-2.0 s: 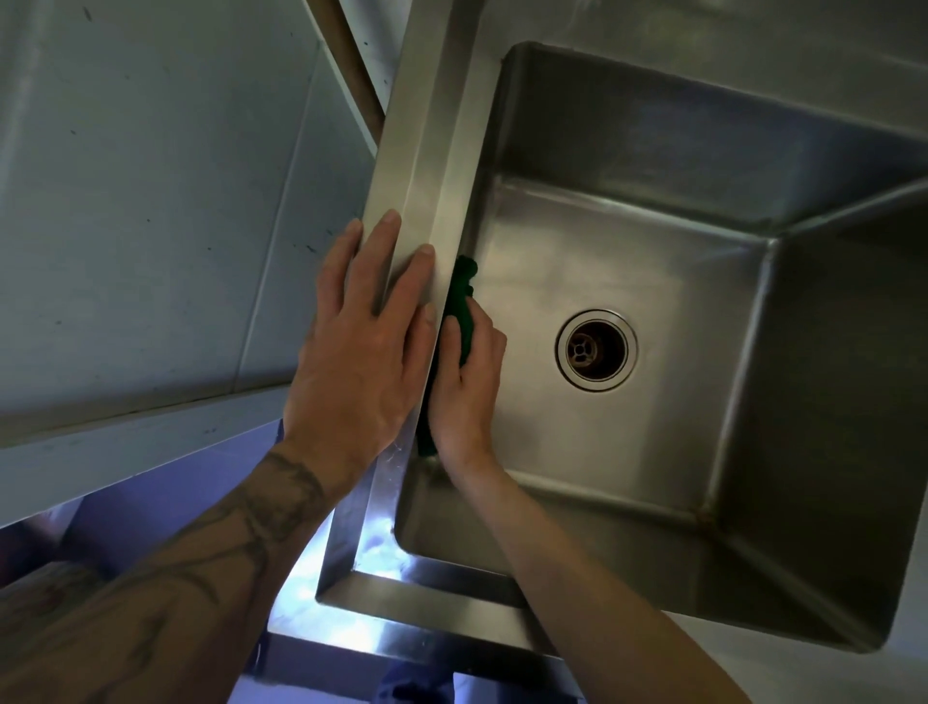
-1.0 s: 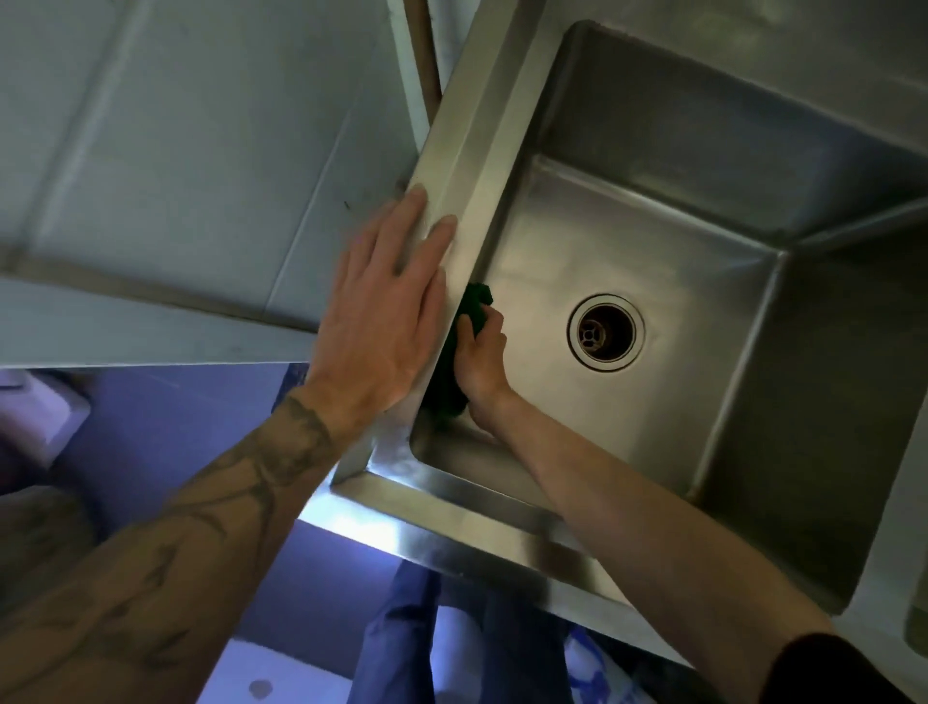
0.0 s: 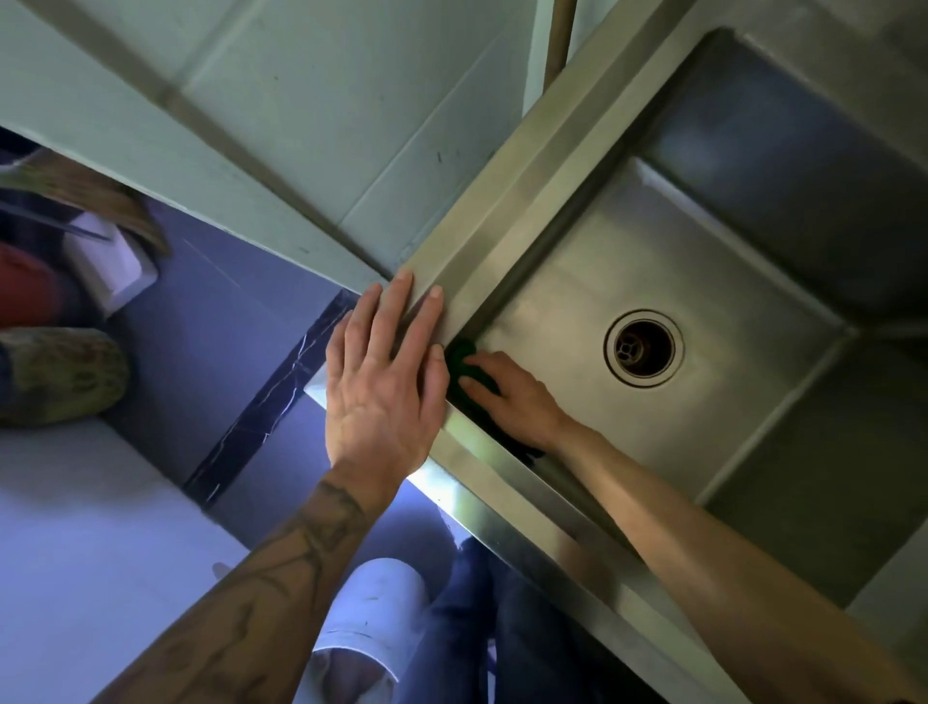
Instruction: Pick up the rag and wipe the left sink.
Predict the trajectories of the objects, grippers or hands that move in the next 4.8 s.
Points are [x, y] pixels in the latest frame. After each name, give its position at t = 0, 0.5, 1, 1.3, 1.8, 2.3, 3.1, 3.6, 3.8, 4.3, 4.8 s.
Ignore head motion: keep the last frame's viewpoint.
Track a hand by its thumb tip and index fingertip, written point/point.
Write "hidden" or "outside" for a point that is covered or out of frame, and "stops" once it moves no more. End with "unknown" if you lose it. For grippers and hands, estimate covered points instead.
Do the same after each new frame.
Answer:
green cleaning rag: [471, 389] [500, 408] [513, 422] [534, 439] [549, 458] [553, 461] [569, 479] [582, 481] [592, 497] stops
left hand: [430, 343]/[423, 286] [438, 347]/[419, 296] [471, 425]/[442, 371] [478, 421]/[435, 382] [478, 421]/[436, 384] [481, 418]/[439, 383] stops
right hand: [467, 377]/[462, 361] [491, 409]/[480, 397] [505, 423]/[492, 411] [528, 442]/[516, 426] [551, 462]/[536, 447] [556, 460]/[542, 441] [573, 479]/[556, 460] [578, 476]/[565, 460] [607, 511]/[588, 492] [601, 506]/[588, 488] [595, 496]/[582, 476]

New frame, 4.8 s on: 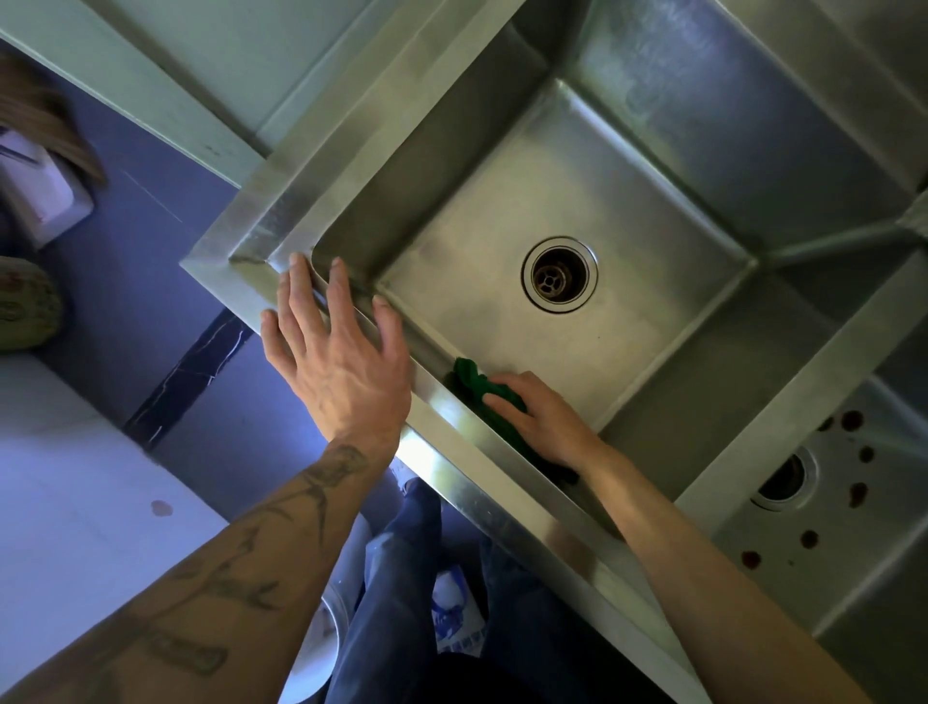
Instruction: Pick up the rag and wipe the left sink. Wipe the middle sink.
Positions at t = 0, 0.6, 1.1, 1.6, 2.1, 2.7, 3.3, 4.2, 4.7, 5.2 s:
green cleaning rag: [490, 401] [503, 416] [520, 434] [529, 439] [446, 357] [606, 268] [628, 379] [628, 386] [643, 406] [666, 426]
left hand: [366, 301]/[328, 266] [366, 303]/[328, 268] [365, 302]/[328, 269] [365, 304]/[330, 269] [366, 302]/[332, 270] [581, 300]/[590, 277] [622, 402]/[614, 366] [634, 379]/[608, 357] [649, 409]/[639, 401] [675, 413]/[674, 425]
right hand: [489, 399]/[483, 386] [508, 414]/[501, 403] [536, 444]/[528, 436] [526, 431]/[528, 431] [450, 349]/[446, 352] [603, 288]/[606, 268] [806, 420]/[830, 408] [787, 414]/[820, 403] stops

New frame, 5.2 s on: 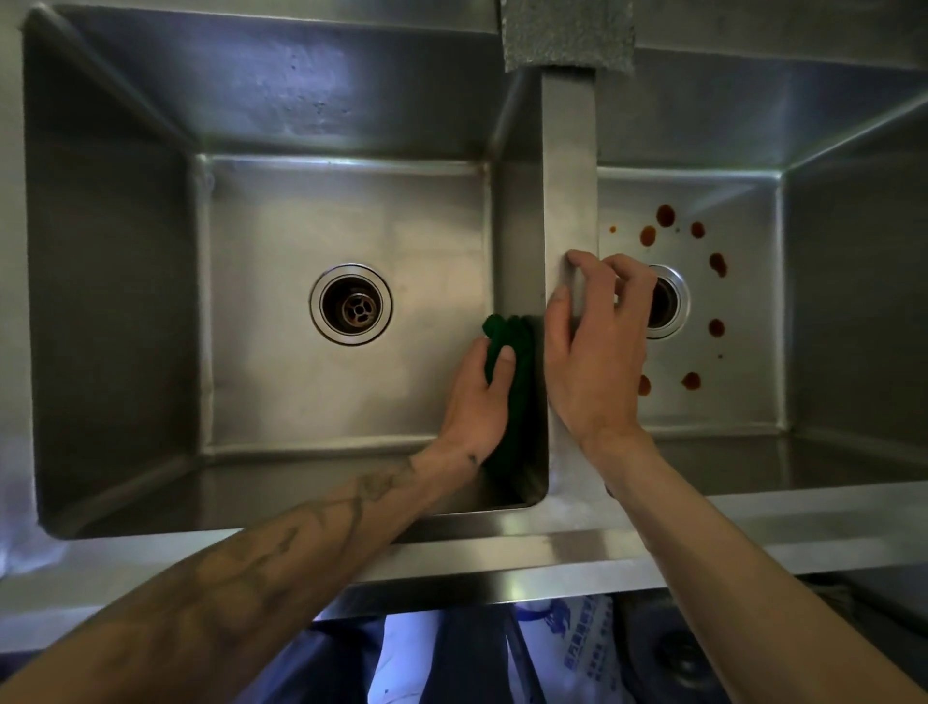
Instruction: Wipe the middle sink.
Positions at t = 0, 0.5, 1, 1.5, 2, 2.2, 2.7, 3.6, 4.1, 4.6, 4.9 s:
green cleaning rag: [513, 363] [509, 359] [510, 360] [518, 339] [509, 343] [518, 311] [513, 292] [500, 310] [502, 277] [518, 208] [505, 258]
left hand: [508, 348]/[519, 356] [516, 346]/[503, 343] [510, 350]/[504, 347] [514, 347]/[512, 342] [513, 335]/[506, 334] [519, 323]/[514, 319] [515, 299]/[505, 291] [505, 303]/[499, 299] [506, 262]/[501, 262] [516, 220]/[511, 214] [504, 240]/[497, 241]

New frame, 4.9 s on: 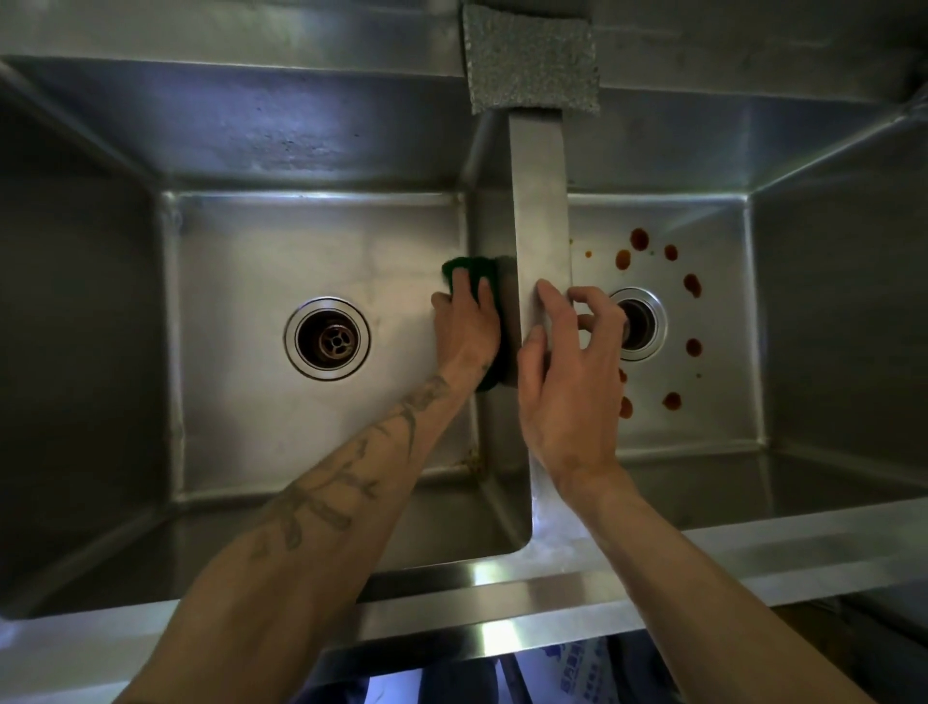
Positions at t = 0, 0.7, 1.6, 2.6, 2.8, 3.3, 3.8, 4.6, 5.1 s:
green cleaning rag: [481, 290] [489, 243] [480, 225] [485, 158] [485, 151] [472, 255] [474, 398] [659, 359] [653, 270]
left hand: [480, 273]/[473, 273] [487, 248]/[482, 237] [479, 206]/[470, 203] [484, 158]/[476, 149] [489, 154]/[486, 150] [476, 257]/[466, 250] [482, 399]/[465, 392] [641, 304]/[630, 323] [657, 225]/[637, 217]
right hand: [533, 325]/[544, 286] [538, 325]/[547, 288] [536, 327]/[545, 287] [534, 326]/[544, 288] [536, 326]/[547, 287] [539, 323]/[548, 286] [537, 327]/[545, 288] [681, 360]/[689, 272] [662, 258]/[678, 201]

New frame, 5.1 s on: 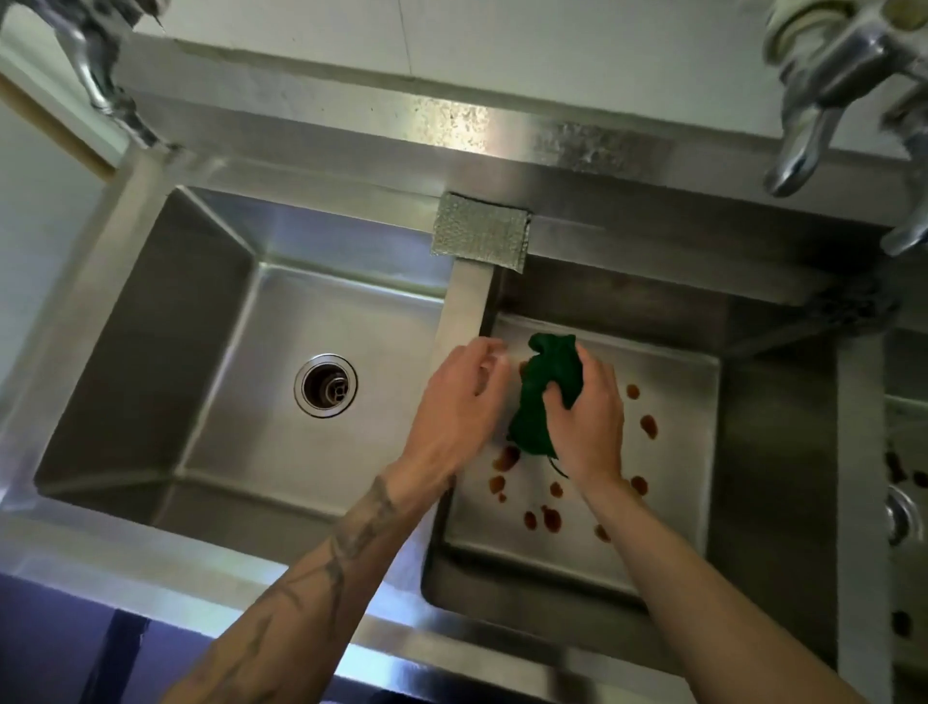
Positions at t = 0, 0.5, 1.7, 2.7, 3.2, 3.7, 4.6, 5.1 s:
green cleaning rag: [545, 392] [520, 368] [526, 360] [553, 378] [557, 363] [539, 366] [513, 392] [513, 445]
left hand: [504, 354]/[508, 346] [469, 377]/[459, 345] [469, 382]/[460, 342] stops
right hand: [551, 384]/[575, 344] [520, 364]/[533, 336] [488, 355]/[509, 335] [535, 381]/[543, 357] [538, 357]/[555, 337] [513, 362]/[534, 341] [478, 413]/[488, 378] [485, 469]/[485, 432]

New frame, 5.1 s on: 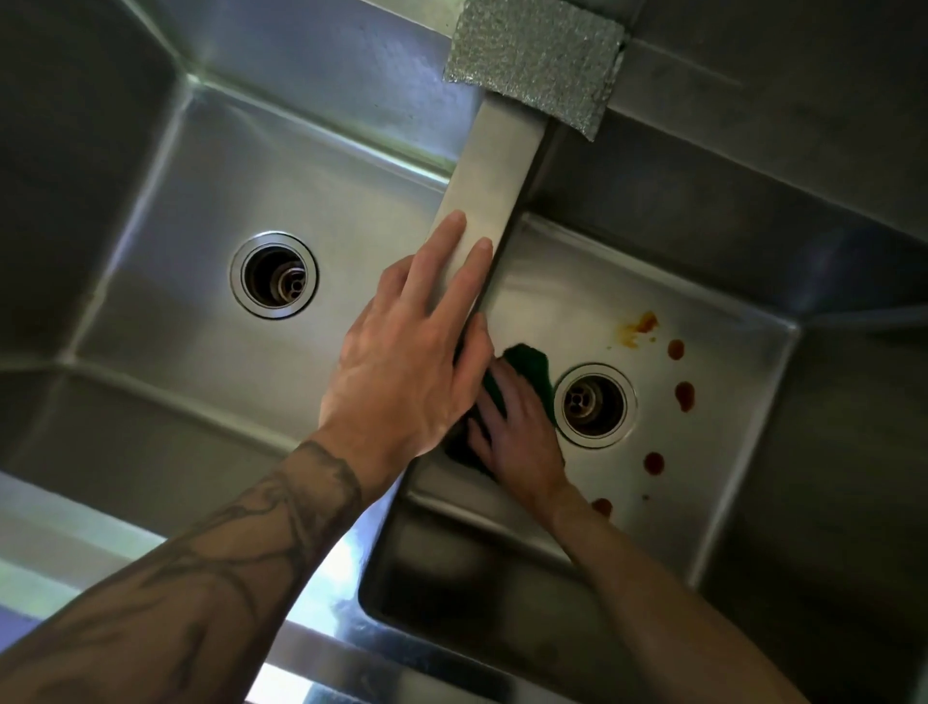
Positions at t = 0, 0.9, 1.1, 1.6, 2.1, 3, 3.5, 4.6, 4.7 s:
green cleaning rag: [510, 392] [502, 396] [529, 340] [520, 367] [493, 408] [489, 427] [511, 431] [485, 445] [489, 469]
right hand: [470, 416]/[478, 370] [472, 419]/[473, 373] [491, 343]/[518, 308] [489, 377]/[509, 337] [457, 427]/[463, 379] [468, 448]/[461, 404] [497, 448]/[489, 406] [453, 468]/[448, 427] [464, 502]/[449, 460]

